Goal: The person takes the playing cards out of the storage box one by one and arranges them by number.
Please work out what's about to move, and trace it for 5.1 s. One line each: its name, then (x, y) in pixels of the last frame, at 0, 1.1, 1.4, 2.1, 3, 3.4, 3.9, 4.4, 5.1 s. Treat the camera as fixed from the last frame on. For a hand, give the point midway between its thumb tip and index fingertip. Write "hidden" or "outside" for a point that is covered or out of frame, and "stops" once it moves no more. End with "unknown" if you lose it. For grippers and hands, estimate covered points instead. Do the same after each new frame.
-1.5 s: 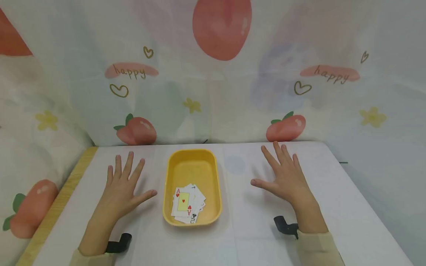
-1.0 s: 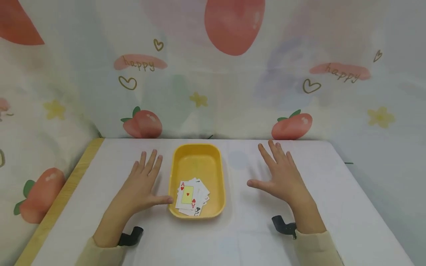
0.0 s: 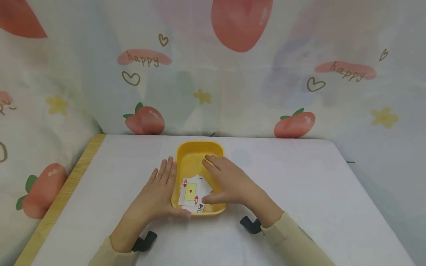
ace of hearts card: (191, 191) (190, 184) (191, 181) (191, 182) (199, 173) (209, 165) (220, 159) (228, 156) (238, 151)
right hand: (211, 179) (203, 184) (201, 180) (199, 182) (207, 173) (217, 166) (227, 160) (236, 156) (245, 151)

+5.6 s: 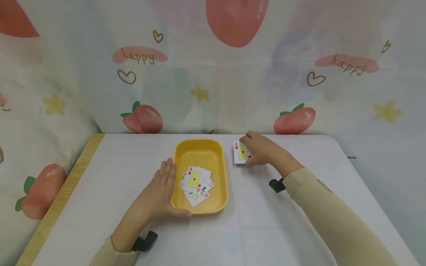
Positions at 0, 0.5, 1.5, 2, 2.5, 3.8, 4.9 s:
right hand: (250, 152) (249, 153) (247, 154) (239, 151) (218, 158) (201, 178) (204, 175)

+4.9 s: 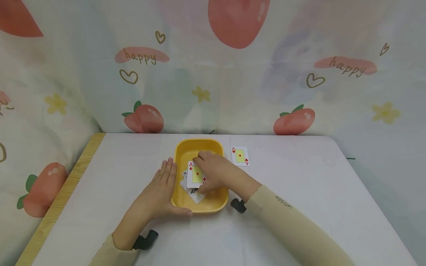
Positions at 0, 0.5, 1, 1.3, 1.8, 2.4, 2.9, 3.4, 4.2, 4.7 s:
ace of diamonds card: (197, 174) (206, 170) (213, 162) (218, 160) (232, 158) (247, 157) (257, 155) (261, 157) (264, 156) (264, 155)
right hand: (204, 174) (211, 171) (219, 165) (225, 162) (238, 158) (254, 157) (263, 155) (267, 157) stops

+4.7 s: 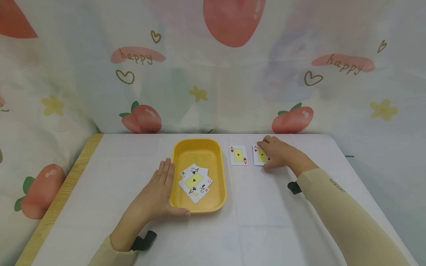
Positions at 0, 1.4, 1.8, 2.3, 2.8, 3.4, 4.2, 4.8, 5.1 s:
ace of clubs card: (194, 180) (194, 180) (194, 180) (194, 180) (193, 181) (193, 181) (195, 177) (203, 167) (211, 160)
right hand: (267, 155) (248, 157) (235, 160) (215, 175) (201, 186) (200, 181) (200, 177) (208, 168) (216, 161)

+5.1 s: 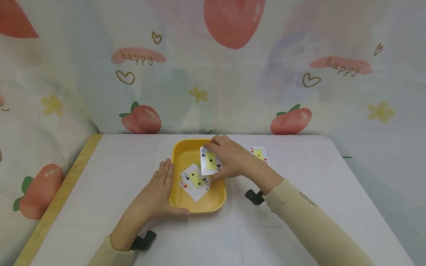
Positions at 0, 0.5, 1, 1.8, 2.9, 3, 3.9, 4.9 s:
ace of clubs card: (211, 160) (227, 156) (244, 152) (267, 152) (283, 153) (283, 153) (279, 154) (274, 149)
right hand: (215, 162) (233, 156) (250, 153) (272, 151) (288, 153) (288, 154) (258, 170) (249, 165)

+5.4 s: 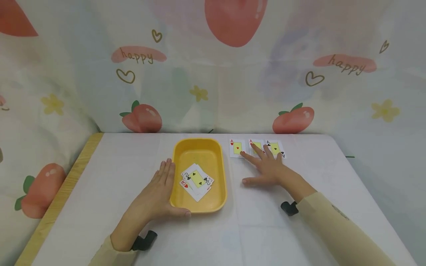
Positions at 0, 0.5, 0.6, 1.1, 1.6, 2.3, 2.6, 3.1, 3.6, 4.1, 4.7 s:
two of clubs card: (197, 179) (197, 179) (197, 179) (197, 179) (196, 182) (194, 182) (197, 176) (196, 176) (208, 167) (224, 165) (240, 164)
right hand: (249, 165) (215, 171) (212, 175) (204, 180) (203, 183) (203, 181) (204, 177) (203, 176) (215, 167) (232, 166) (247, 163)

